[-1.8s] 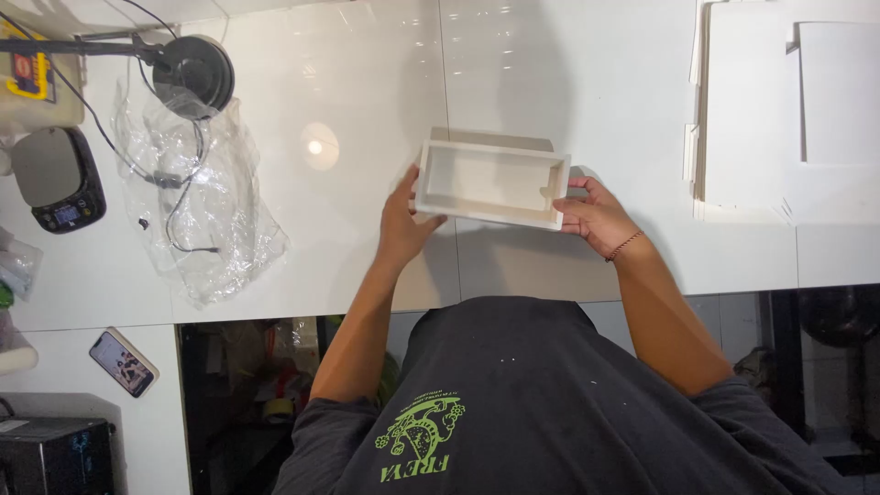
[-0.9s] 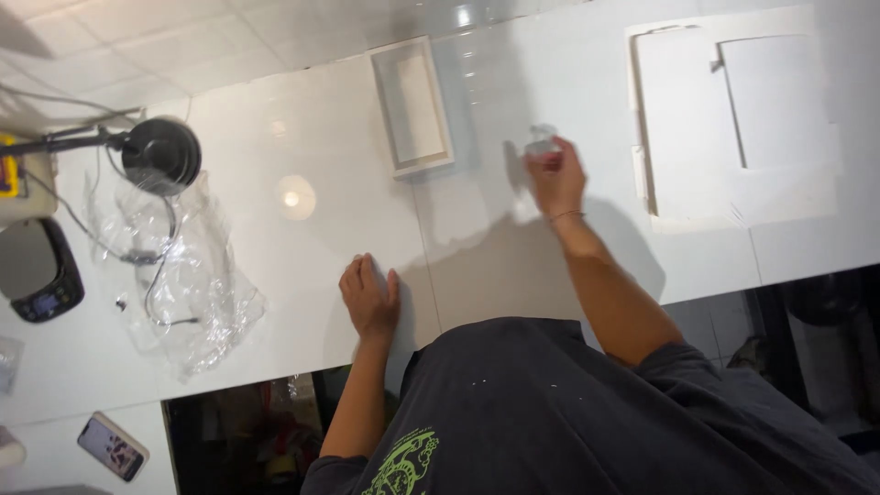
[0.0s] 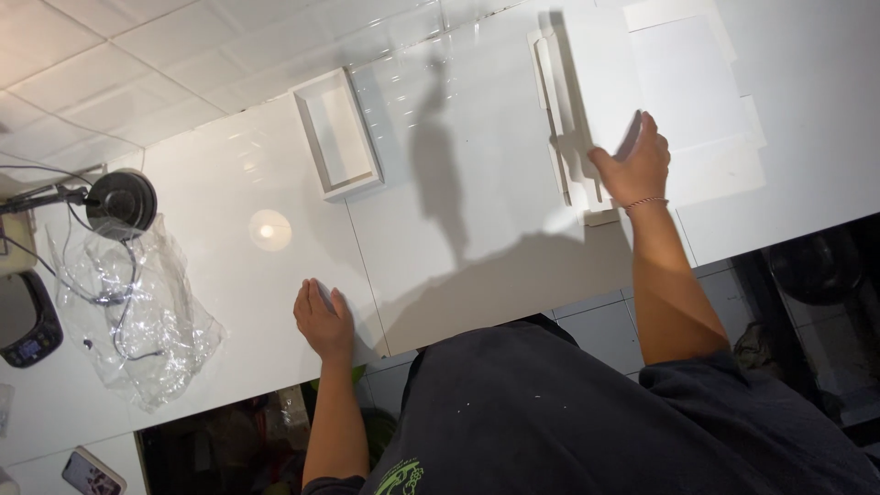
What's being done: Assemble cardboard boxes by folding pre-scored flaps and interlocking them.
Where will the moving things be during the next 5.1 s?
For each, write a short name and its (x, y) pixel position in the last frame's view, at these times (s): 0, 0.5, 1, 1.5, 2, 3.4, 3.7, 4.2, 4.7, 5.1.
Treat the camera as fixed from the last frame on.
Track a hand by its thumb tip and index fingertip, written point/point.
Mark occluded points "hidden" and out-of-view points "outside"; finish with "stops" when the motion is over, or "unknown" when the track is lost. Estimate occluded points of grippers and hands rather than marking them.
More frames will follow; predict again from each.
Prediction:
assembled white cardboard tray box: (337, 133) (390, 101) (393, 112) (374, 129) stops
pre-scored white cardboard box blank: (602, 103) (508, 225) (549, 219) (489, 218) (460, 223) (501, 166) (493, 172) (473, 192) (454, 211) (483, 190)
left hand: (332, 291)/(314, 282) (424, 183)/(415, 141) (381, 182)/(376, 174) (490, 270)/(496, 240) (452, 281)/(456, 265) (498, 251)/(498, 232) (493, 267)/(486, 236) (488, 249)/(485, 254) (468, 243)/(471, 235) (474, 251)/(474, 226)
right hand: (592, 152)/(645, 115) (579, 270)/(497, 243) (571, 289)/(544, 226) (534, 272)/(516, 223) (481, 269)/(537, 215) (526, 260)/(547, 269) (526, 244)/(530, 242) (520, 249)/(530, 245) (496, 247)/(517, 240) (551, 244)/(571, 234)

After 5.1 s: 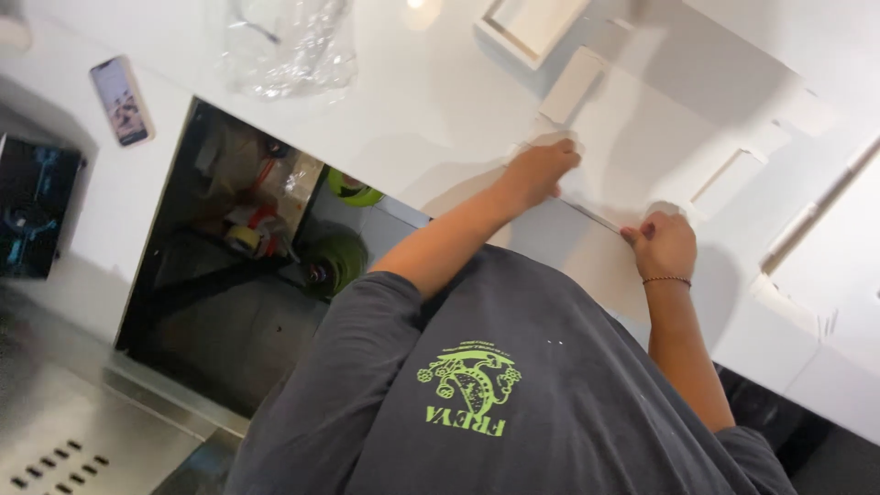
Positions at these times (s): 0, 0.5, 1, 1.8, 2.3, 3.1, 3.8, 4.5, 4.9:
pre-scored white cardboard box blank: (653, 132) (645, 127) (672, 136) (675, 120) (661, 138) (649, 142) (648, 142) (666, 156) (649, 161)
left hand: (551, 191)/(569, 166) (534, 175)/(533, 169) (572, 187)/(562, 186) (598, 179)/(627, 140) (579, 168)/(581, 171) (569, 202)/(572, 179) (570, 205)/(575, 178) (595, 182)/(606, 163) (582, 201)/(586, 174)
right hand: (620, 230)/(645, 234) (638, 235)/(661, 234) (634, 216)/(641, 213) (646, 187)/(660, 169) (630, 224)/(645, 209) (617, 232)/(632, 220) (614, 227)/(630, 211) (637, 227)/(659, 200) (617, 227)/(638, 218)

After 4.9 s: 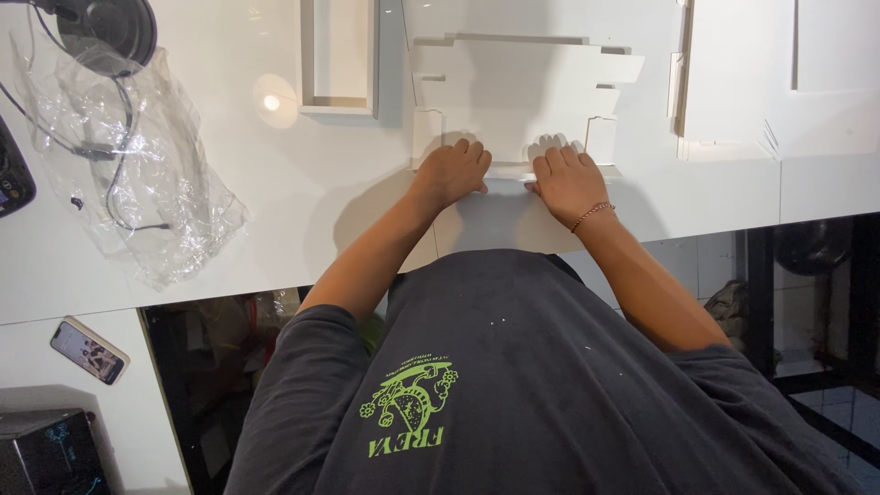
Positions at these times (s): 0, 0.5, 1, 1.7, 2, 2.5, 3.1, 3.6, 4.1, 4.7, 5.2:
pre-scored white cardboard box blank: (516, 120) (516, 121) (516, 124) (517, 120) (518, 113) (517, 128) (528, 114) (504, 97) (489, 76) (484, 91) (487, 84)
left hand: (486, 187)/(475, 164) (487, 185)/(471, 171) (489, 182)/(479, 178) (492, 176)/(481, 168) (497, 186)/(481, 156) (486, 184)/(479, 185) (484, 166)/(482, 158) (451, 173)/(410, 148) (447, 172)/(449, 167) (450, 174)/(446, 176) (446, 158)/(445, 135)
right hand: (531, 186)/(542, 168) (533, 182)/(543, 173) (533, 182)/(540, 187) (534, 176)/(540, 171) (515, 176)/(538, 159) (532, 186)/(538, 186) (533, 186)/(540, 178) (561, 154)/(545, 112) (518, 154)/(517, 150) (493, 167)/(501, 170) (499, 165)/(505, 161)

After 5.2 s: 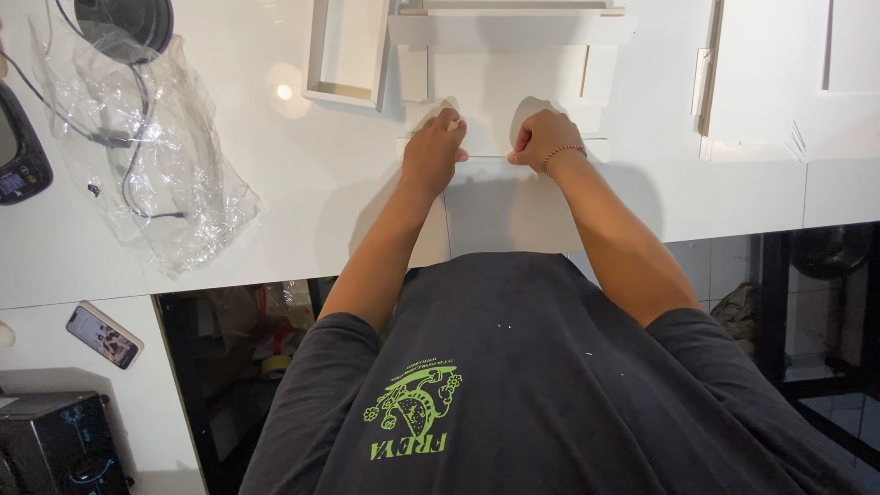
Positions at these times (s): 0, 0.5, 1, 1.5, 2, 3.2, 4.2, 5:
pre-scored white cardboard box blank: (505, 78) (508, 78) (512, 77) (512, 98) (506, 97) (508, 121) (507, 136) (508, 155)
left hand: (461, 154)/(461, 130) (467, 152)/(463, 126) (449, 154)/(460, 135) (461, 169)/(458, 165) (468, 166)/(466, 165) (479, 150)/(480, 139) (493, 174)/(488, 145) (474, 201)/(478, 176)
right hand: (514, 161)/(520, 157) (493, 155)/(519, 141) (571, 154)/(594, 151) (541, 173)/(533, 154) (531, 162)/(536, 164) (521, 153)/(524, 131) (517, 177)/(536, 152) (542, 202)/(544, 171)

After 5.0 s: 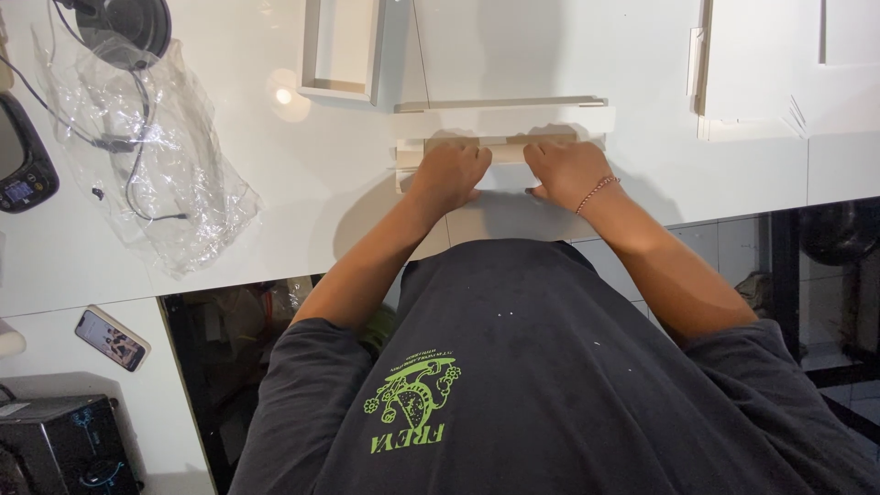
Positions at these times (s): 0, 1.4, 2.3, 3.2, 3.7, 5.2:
pre-scored white cardboard box blank: (502, 146) (495, 138) (496, 140) (495, 133) (500, 123) (495, 110)
left hand: (471, 193)/(473, 167) (467, 190)/(467, 194) (462, 191)/(457, 206) (473, 186)/(470, 190) (480, 180)/(472, 192) (459, 172)/(459, 154)
right hand: (539, 191)/(539, 160) (523, 188)/(518, 178) (521, 196)/(521, 188) (523, 183)/(531, 191) (516, 174)/(523, 180) (545, 169)/(542, 145)

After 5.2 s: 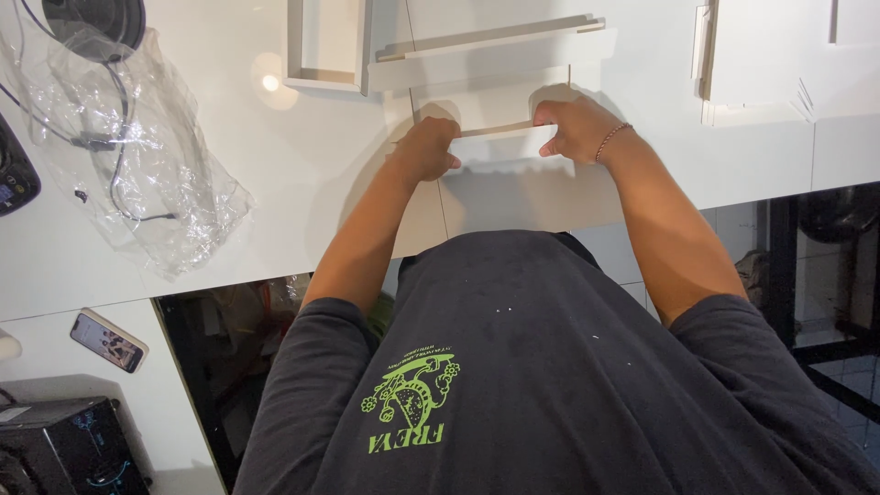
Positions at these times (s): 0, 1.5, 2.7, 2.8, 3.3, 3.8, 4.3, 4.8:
pre-scored white cardboard box blank: (492, 96) (502, 122) (502, 137) (503, 137) (502, 142) (497, 135) (498, 142) (510, 125)
left hand: (456, 163)/(455, 143) (479, 164)/(473, 153) (481, 172)/(471, 177) (475, 169)/(471, 173) (460, 181)/(463, 172) (465, 179)/(452, 168) (463, 177)/(451, 184) (469, 163)/(468, 161)
right hand: (545, 157)/(541, 132) (529, 172)/(531, 150) (520, 177)/(529, 175) (520, 177)/(529, 170) (534, 186)/(539, 169) (523, 174)/(545, 171) (535, 178)/(544, 185) (546, 174)/(540, 175)

